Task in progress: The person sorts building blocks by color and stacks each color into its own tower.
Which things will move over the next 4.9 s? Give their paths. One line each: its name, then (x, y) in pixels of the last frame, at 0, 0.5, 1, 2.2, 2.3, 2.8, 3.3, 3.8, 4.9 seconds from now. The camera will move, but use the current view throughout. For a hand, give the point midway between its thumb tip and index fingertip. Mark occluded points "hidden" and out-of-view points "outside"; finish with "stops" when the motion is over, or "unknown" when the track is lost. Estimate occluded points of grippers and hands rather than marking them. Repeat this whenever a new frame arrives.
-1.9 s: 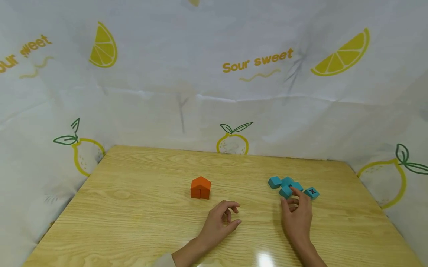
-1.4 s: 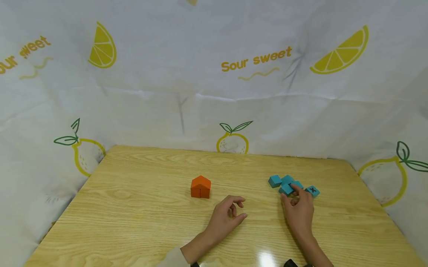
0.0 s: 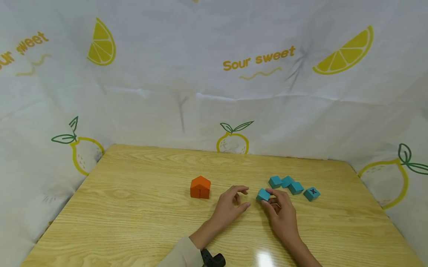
blue wooden cube: (263, 196) (262, 196) (261, 195) (250, 202) (248, 203) (237, 207) (233, 203) stops
left hand: (255, 197) (261, 194) (265, 195) (255, 203) (253, 204) (242, 209) (237, 204) stops
right hand: (270, 197) (268, 197) (268, 198) (257, 203) (255, 204) (243, 208) (239, 204) (237, 204) (247, 197)

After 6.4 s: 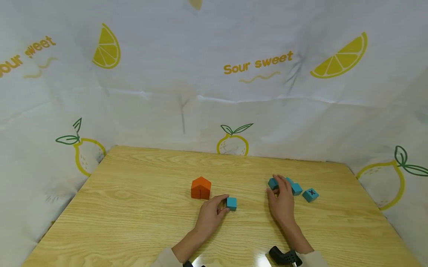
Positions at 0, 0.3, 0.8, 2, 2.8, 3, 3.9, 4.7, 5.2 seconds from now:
blue wooden cube: (273, 183) (272, 184) (268, 186) (255, 193) (251, 196) (248, 199) (242, 204) stops
right hand: (277, 183) (277, 184) (273, 186) (259, 195) (256, 198) (252, 200) (246, 206) stops

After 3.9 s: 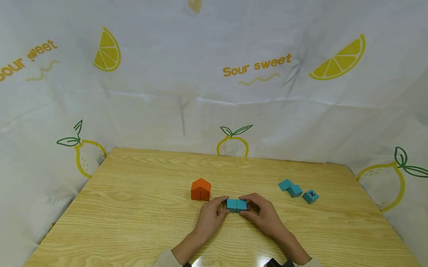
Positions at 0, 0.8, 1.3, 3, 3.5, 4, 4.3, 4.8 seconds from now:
right hand: (246, 207) (244, 207) (245, 207) (290, 185) (295, 186) (295, 188) stops

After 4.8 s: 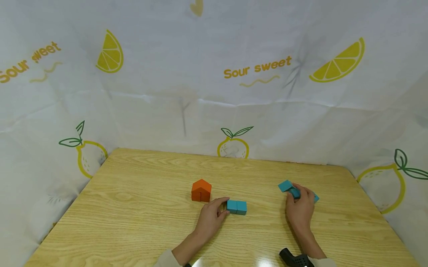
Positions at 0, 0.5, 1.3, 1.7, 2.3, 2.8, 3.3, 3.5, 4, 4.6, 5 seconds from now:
blue wooden cube: (295, 193) (291, 192) (286, 189) (281, 189) (272, 192) (269, 193) (266, 194) (265, 195) stops
right hand: (298, 190) (295, 190) (290, 188) (285, 189) (276, 192) (272, 193) (269, 195) (268, 195) stops

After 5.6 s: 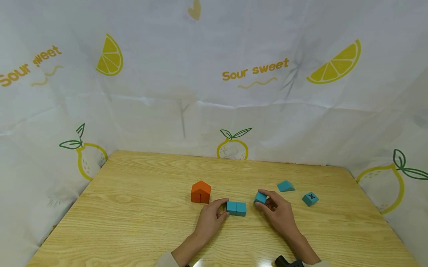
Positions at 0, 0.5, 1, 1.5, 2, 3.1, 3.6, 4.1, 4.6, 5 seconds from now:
blue wooden cube: (260, 199) (258, 201) (255, 201) (254, 199) (246, 201) (232, 204) stops
right hand: (263, 199) (261, 202) (258, 202) (257, 200) (248, 201) (235, 206) stops

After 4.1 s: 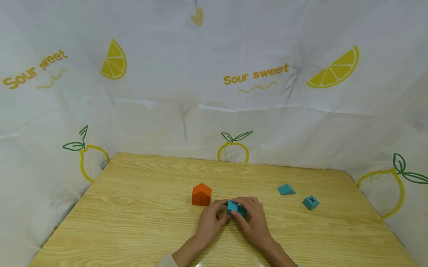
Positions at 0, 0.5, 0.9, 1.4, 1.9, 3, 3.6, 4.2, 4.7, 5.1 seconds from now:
right hand: (237, 207) (237, 207) (237, 207) (237, 207) (237, 207) (238, 206) (239, 206) (239, 207) (242, 204) (256, 200)

